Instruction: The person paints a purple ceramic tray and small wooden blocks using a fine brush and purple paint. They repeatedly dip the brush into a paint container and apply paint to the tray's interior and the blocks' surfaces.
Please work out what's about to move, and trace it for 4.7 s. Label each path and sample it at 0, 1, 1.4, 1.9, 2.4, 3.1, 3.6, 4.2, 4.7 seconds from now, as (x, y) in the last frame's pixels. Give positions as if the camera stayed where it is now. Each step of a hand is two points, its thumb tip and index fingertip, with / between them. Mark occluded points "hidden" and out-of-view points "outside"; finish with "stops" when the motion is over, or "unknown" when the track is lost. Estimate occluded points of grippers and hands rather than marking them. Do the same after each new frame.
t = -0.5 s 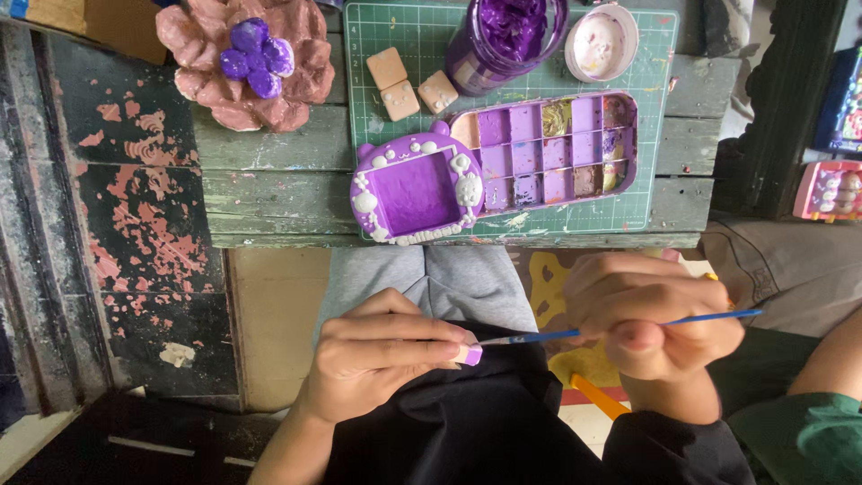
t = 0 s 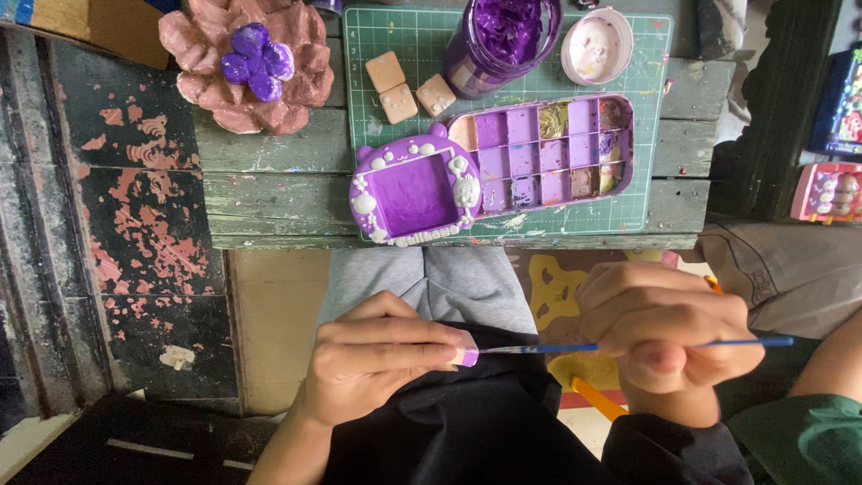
blue fine paintbrush: (636, 346) (651, 406) (650, 410) (619, 387) (612, 375) (605, 331) (608, 345) (586, 376) (589, 374)
small wooden block, partly purple: (463, 352) (463, 353) (454, 339) (449, 337) (448, 329) (446, 308) stops
left hand: (450, 370)/(452, 351) (457, 370)/(456, 361) (446, 358)/(442, 332) (438, 349)/(435, 321) (435, 337)/(435, 311) (433, 312)/(434, 292) (433, 317)/(435, 294) (438, 324)/(432, 300) (439, 327)/(433, 303)
right hand: (658, 368)/(614, 337) (694, 480)/(617, 392) (706, 479)/(627, 389) (665, 437)/(604, 371) (657, 423)/(597, 356) (641, 375)/(588, 321) (644, 386)/(597, 328) (605, 426)/(572, 357) (602, 412)/(571, 353)

